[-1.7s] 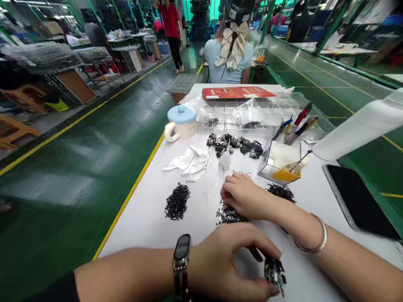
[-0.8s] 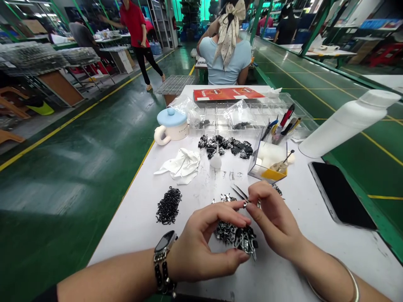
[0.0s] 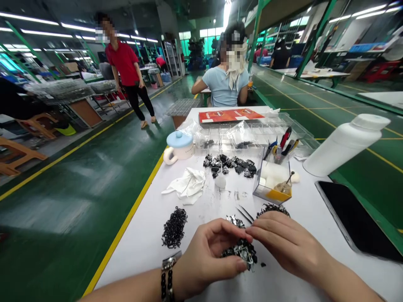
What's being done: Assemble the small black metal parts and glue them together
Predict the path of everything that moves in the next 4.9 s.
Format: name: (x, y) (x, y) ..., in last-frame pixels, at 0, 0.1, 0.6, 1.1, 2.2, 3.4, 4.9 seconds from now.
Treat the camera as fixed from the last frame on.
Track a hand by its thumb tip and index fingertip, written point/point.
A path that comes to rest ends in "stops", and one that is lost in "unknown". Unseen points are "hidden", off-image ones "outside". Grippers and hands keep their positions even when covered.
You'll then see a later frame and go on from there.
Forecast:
black and silver metal assembly: (244, 253) (245, 254) (240, 238) (242, 241) (245, 243) (248, 246) (245, 246)
left hand: (247, 272)/(245, 239) (247, 272)/(244, 239) (244, 256)/(238, 229) (246, 259)/(241, 231) (245, 260)/(243, 233) (249, 263)/(249, 236) (252, 266)/(243, 239)
right hand: (263, 240)/(247, 232) (261, 238)/(248, 231) (256, 239)/(251, 236) (247, 236)/(245, 240) (256, 247)/(251, 242) (252, 244)/(256, 253) (250, 248)/(252, 247)

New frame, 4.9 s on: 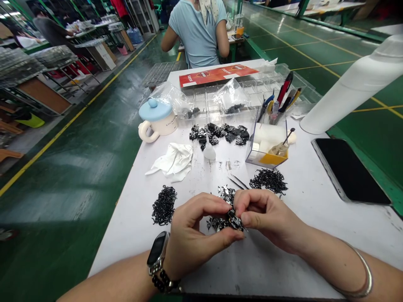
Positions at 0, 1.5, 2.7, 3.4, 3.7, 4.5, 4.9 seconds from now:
black and silver metal assembly: (234, 220) (237, 223) (233, 219) (237, 233) (239, 235) (238, 231) (234, 222)
left hand: (242, 238)/(232, 213) (242, 243)/(235, 214) (239, 236)/(231, 211) (248, 260)/(241, 223) (250, 265)/(242, 226) (248, 258)/(239, 220) (244, 245)/(233, 214)
right hand: (239, 221)/(242, 219) (242, 221)/(244, 221) (240, 217)/(246, 229) (248, 239)/(246, 238) (250, 242)/(248, 242) (247, 231)/(246, 235) (247, 224)/(245, 235)

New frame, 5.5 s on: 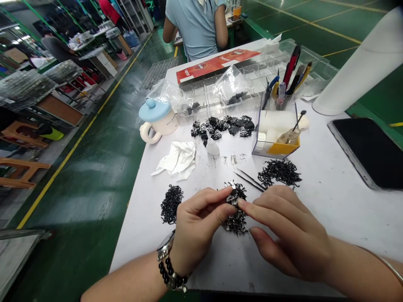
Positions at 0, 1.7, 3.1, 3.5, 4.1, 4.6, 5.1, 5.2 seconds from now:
black and silver metal assembly: (236, 197) (227, 202) (230, 206) (226, 206) (233, 196) (239, 205) (238, 210) (237, 212)
left hand: (235, 209)/(232, 191) (226, 208)/(221, 172) (229, 211)/(224, 172) (226, 212)/(225, 178) (231, 202)/(215, 166) (237, 207)/(226, 174) (239, 207)/(233, 181) (239, 208)/(234, 183)

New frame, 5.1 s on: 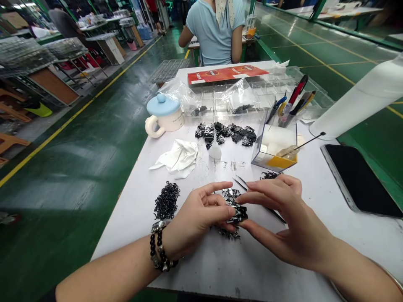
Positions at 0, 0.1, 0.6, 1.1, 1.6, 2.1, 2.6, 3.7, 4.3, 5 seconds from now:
black and silver metal assembly: (237, 213) (237, 214) (237, 212) (242, 205) (240, 213) (239, 222) (237, 235) (247, 247) (248, 248) (250, 252)
small curved black metal piece: hidden hidden hidden hidden hidden hidden (265, 217) (255, 244) (257, 244) (260, 247)
left hand: (240, 210)/(234, 186) (239, 211)/(234, 187) (239, 210)/(235, 192) (235, 209)/(239, 186) outside/(253, 295) unknown
right hand: (249, 214)/(246, 188) (249, 215)/(246, 189) (248, 214)/(246, 188) (250, 211)/(255, 172) (202, 193)/(198, 193) (180, 196)/(180, 200) (277, 209)/(275, 216) (273, 238)/(265, 242) (266, 238)/(264, 247) (274, 235)/(264, 245)

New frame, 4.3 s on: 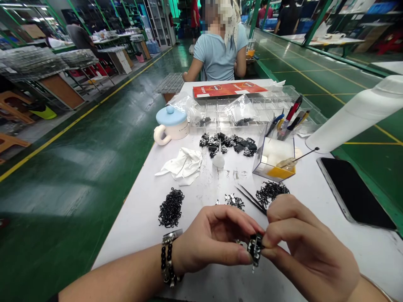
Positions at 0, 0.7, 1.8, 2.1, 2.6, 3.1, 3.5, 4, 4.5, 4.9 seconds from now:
black and silver metal assembly: (255, 249) (257, 253) (256, 253) (256, 254) (256, 252) (255, 251) (257, 254) (257, 256) (258, 259) (248, 238)
left hand: (253, 267)/(253, 235) (256, 272)/(254, 240) (256, 273)/(253, 240) (254, 274)/(254, 241) (254, 269)/(255, 237) (252, 267)/(254, 237) (252, 271)/(254, 239) (254, 275)/(255, 244) (253, 279)/(254, 247) (242, 232)/(250, 221)
right hand: (270, 242)/(269, 248) (278, 240)/(269, 248) (275, 243)/(269, 250) (272, 242)/(266, 249) (274, 250)/(267, 253) (272, 251)/(266, 252) (272, 244)/(267, 243) (263, 256)/(254, 244) (262, 258)/(250, 254) (297, 223)/(284, 204)

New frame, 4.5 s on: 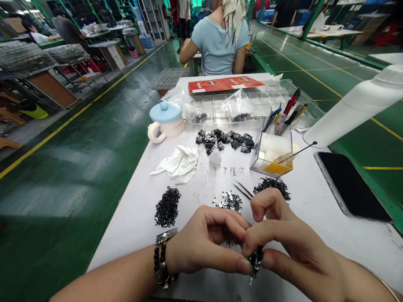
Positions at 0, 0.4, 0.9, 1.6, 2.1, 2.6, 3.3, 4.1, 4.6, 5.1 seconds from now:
black and silver metal assembly: (255, 259) (244, 238) (237, 219) (234, 214) (237, 215) (237, 213) (235, 209) (245, 216) (244, 223) (244, 224)
left hand: (250, 280)/(250, 247) (237, 232)/(247, 221) (231, 212)/(240, 209) (227, 209)/(235, 204) (233, 215)/(233, 206) (235, 213)/(232, 204) (233, 210)/(230, 202) (239, 221)/(238, 203) (239, 234)/(260, 220) (233, 230)/(258, 219)
right hand: (259, 258)/(247, 254) (294, 221)/(281, 202) (290, 208)/(287, 210) (285, 214)/(285, 212) (254, 222)/(257, 221) (244, 218)/(249, 220) (254, 219)/(245, 217) (250, 220)/(247, 207) (246, 224)/(243, 217) (247, 225)/(244, 221)

